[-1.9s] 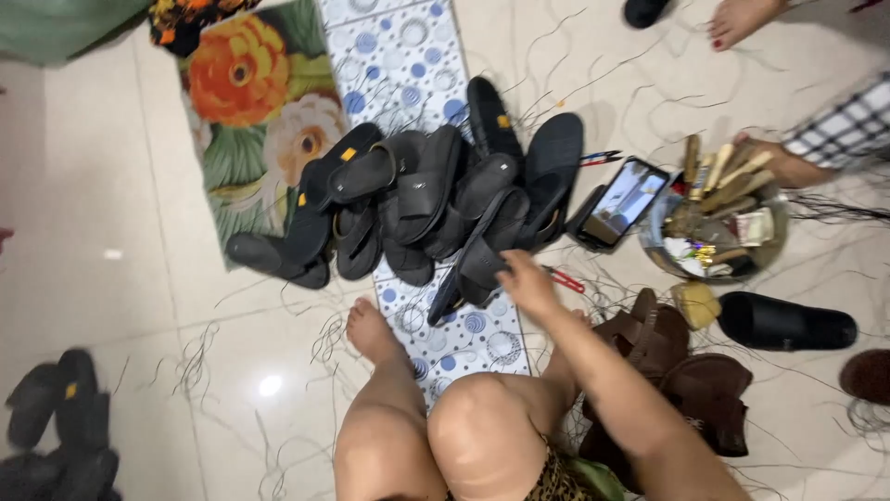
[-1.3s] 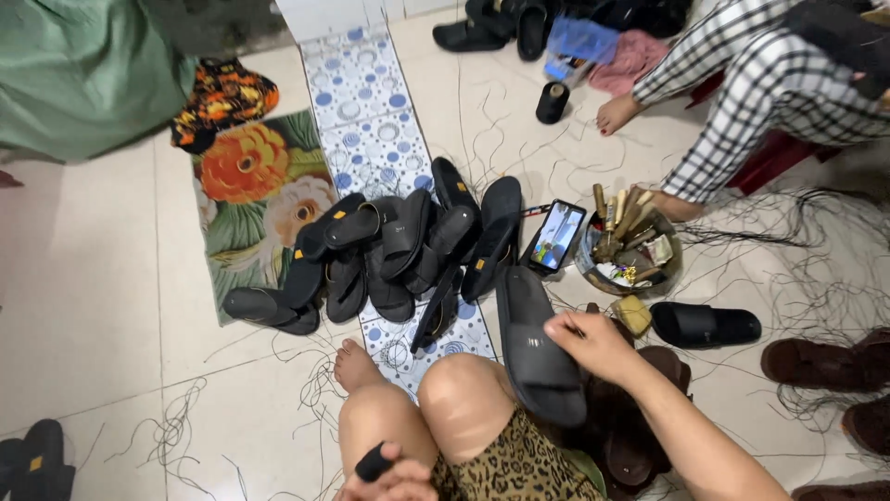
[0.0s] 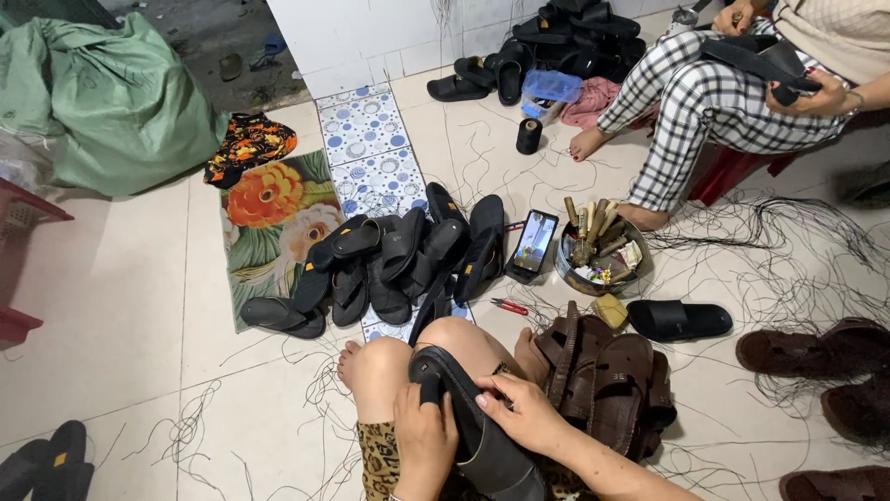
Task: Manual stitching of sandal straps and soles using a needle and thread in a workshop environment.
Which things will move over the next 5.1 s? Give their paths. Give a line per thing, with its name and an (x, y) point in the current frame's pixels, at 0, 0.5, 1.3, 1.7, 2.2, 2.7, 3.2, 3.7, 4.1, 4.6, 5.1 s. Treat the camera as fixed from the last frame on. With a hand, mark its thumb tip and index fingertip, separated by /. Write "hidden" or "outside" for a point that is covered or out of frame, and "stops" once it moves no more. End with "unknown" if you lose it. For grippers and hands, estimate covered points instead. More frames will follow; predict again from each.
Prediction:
black slide sandal: (476, 429) (476, 428) (473, 397) (472, 416) (442, 399) (457, 396) (467, 392) (453, 393) (452, 391) (450, 389) (433, 361)
wooden-handled stitching awl: hidden hidden hidden hidden (529, 368) (517, 362) (505, 356) (493, 350) (485, 351) (459, 358) (462, 354)
black stitching thread: hidden hidden (383, 387) (377, 439) (362, 437) (347, 435) (330, 433) (394, 377) hidden hidden hidden
left hand: (445, 394)/(433, 405) (440, 389)/(430, 391) (236, 465)/(236, 461) (263, 459)/(237, 452) (467, 356)/(444, 389) (440, 361)/(439, 369) (194, 459)/(191, 446) (385, 358)/(374, 350) (444, 373)/(427, 343) (441, 364)/(426, 343) (420, 355)/(426, 349)
right hand: (480, 396)/(474, 382) (477, 404)/(474, 381) (467, 382)/(471, 332) (477, 426)/(483, 369) (506, 375)/(498, 350) (459, 409)/(468, 354) (483, 410)/(491, 355) (510, 364)/(479, 340) (508, 364)/(468, 354) (477, 362)/(457, 352) (462, 362)/(452, 345)

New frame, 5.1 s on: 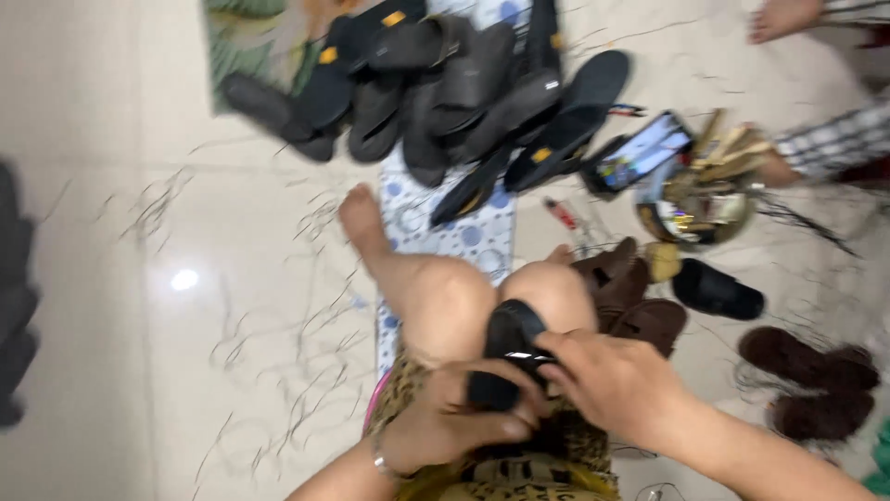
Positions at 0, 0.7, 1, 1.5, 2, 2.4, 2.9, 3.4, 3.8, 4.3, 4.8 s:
wooden-handled stitching awl: (551, 362) (630, 377) (599, 384) (584, 411) hidden hidden hidden (651, 347) (571, 363) (536, 354) (550, 362)
black stitching thread: hidden (571, 372) (558, 360) (541, 392) (577, 343) (569, 358) (448, 331) (423, 341) (457, 362) (398, 346) (408, 351)
left hand: (530, 413)/(536, 398) (526, 374)/(512, 327) (507, 352)/(506, 316) (486, 343)/(476, 315) (479, 373)/(445, 378) (462, 373)/(494, 383) (367, 262)/(386, 286) (254, 301)/(269, 318) (456, 343)/(440, 327) (529, 383)/(506, 303) (502, 380)/(509, 361)
right hand: (546, 372)/(540, 340) (606, 392)/(584, 357) (586, 361)/(572, 375) (555, 402)/(535, 402) (673, 309)/(666, 312) (602, 355)/(606, 307) (594, 331)/(596, 373) (635, 362)/(618, 301) (594, 390)/(553, 357) (547, 369)/(545, 347) (552, 377)/(549, 347)

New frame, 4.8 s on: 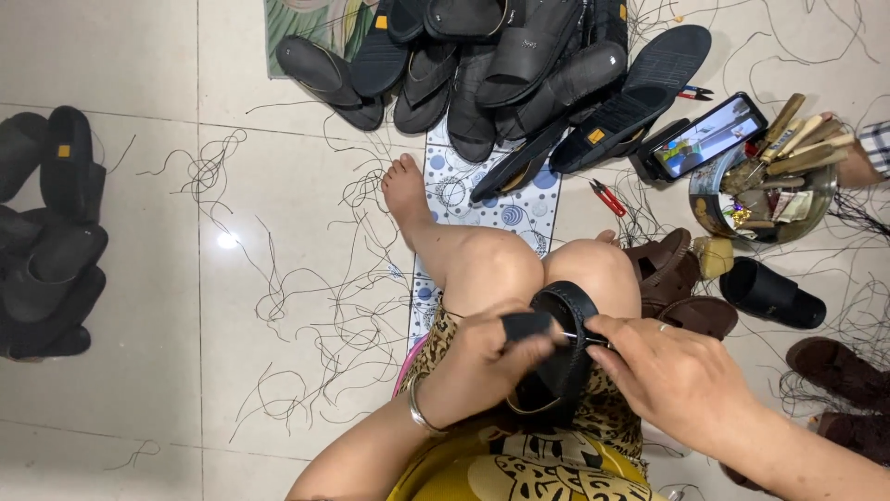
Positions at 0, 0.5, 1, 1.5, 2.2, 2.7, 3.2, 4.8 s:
wooden-handled stitching awl: (595, 340) (616, 344) (635, 349) (592, 344) hidden hidden hidden hidden
black stitching thread: (453, 315) (452, 315) (468, 324) (460, 317) (461, 316) (576, 341) (601, 329) (443, 294)
left hand: (547, 351)/(556, 333) (540, 332)/(546, 296) (564, 358)/(559, 312) (557, 354)/(561, 283) (558, 325)/(562, 300) (565, 363)/(557, 347) (495, 355)/(489, 364) (337, 251)/(349, 262)
right hand: (595, 355)/(596, 325) (793, 350)/(744, 300) (650, 367)/(599, 338) (603, 356)/(592, 331) (648, 371)/(648, 405) (578, 342)/(588, 350) (859, 234)/(860, 201) unknown

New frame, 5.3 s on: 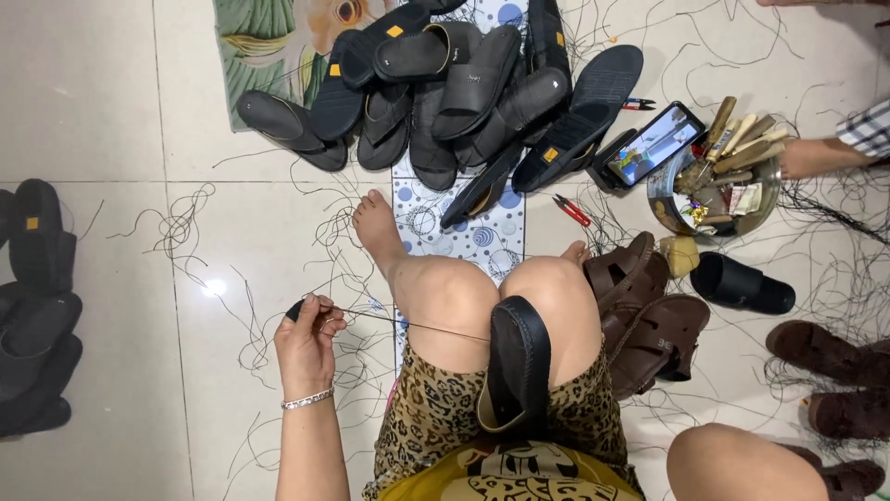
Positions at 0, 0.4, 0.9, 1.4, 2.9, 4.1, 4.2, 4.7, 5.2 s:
wooden-handled stitching awl: hidden hidden (587, 341) (589, 341) (635, 349) (612, 368) (614, 383) (594, 367) hidden
black stitching thread: (414, 326) (415, 326) (452, 340) (409, 325) (569, 351) (555, 367) (564, 368) (548, 354) (574, 345)
left hand: (312, 296)/(322, 306) (318, 302)/(319, 306) (490, 351)/(468, 305) (524, 367)/(475, 362) (512, 349)/(512, 338) (474, 350)/(474, 327) (471, 346)/(473, 322) (488, 377)/(496, 346) (463, 382)/(441, 399)

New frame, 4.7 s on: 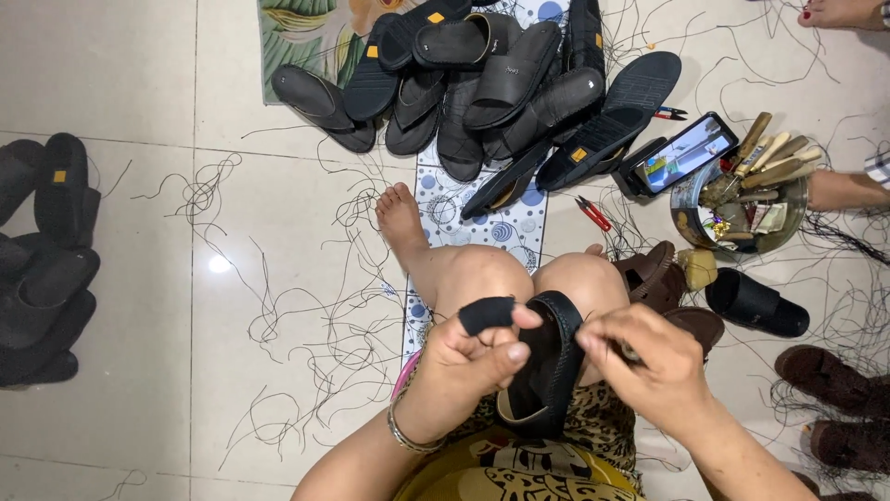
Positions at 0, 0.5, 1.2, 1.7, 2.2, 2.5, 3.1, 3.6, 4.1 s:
black slide sandal: (542, 365) (542, 365) (542, 365) (542, 365) (548, 356) (543, 352) (548, 349) (554, 349) (548, 355)
wooden-handled stitching awl: (626, 354) hidden hidden (642, 336) (625, 332) (574, 322) (577, 327) (589, 324) (645, 342)
black stitching thread: (584, 334) (602, 333) (474, 292) (455, 324) (436, 313) (437, 311) (459, 320) (451, 317) (595, 326)
left hand: (526, 349)/(534, 320) (488, 359)/(465, 374) (383, 218)/(415, 238) (311, 254)/(318, 280) (564, 369)/(552, 269) (561, 355)/(549, 260) (550, 376)/(501, 377) (548, 343)/(526, 361) (549, 323)/(516, 346)
right hand: (580, 341)/(585, 331) (754, 257)/(751, 260) (631, 291)/(623, 333) (648, 357)/(605, 312) (653, 358)/(587, 325) (584, 341)/(587, 319) (587, 343)/(575, 314) (605, 343)/(582, 319) (622, 333)/(622, 366)

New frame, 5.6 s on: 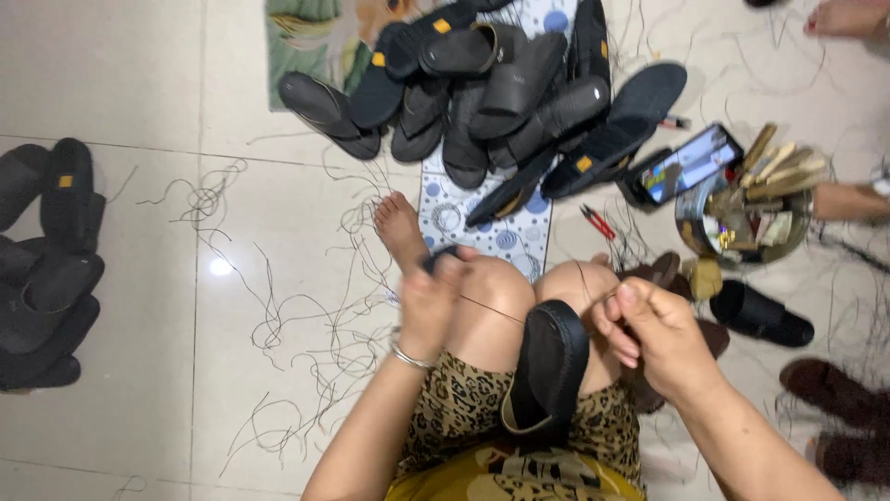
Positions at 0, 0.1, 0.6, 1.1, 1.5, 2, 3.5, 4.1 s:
black slide sandal: (545, 370) (545, 370) (557, 401) (595, 423) (575, 384) (566, 384) stops
wooden-handled stitching awl: hidden hidden hidden hidden hidden (657, 431) (598, 395) (699, 429)
black stitching thread: (489, 309) (608, 300) (462, 317) (458, 373) (412, 392) (467, 351) (479, 376) (468, 368)
left hand: (458, 253)/(469, 261) (547, 333)/(533, 331) (334, 331)/(308, 333) (566, 459)/(530, 456) (284, 409)/(282, 401) (579, 445)/(566, 350) (588, 451)/(574, 431) (558, 393)/(561, 364)
right hand: (627, 284)/(612, 316) (618, 302)/(595, 337) (555, 351)/(569, 296) (629, 425)/(644, 392) (597, 385)/(626, 360) (641, 440)/(626, 402) (615, 405)/(607, 398) (715, 450)/(677, 396)

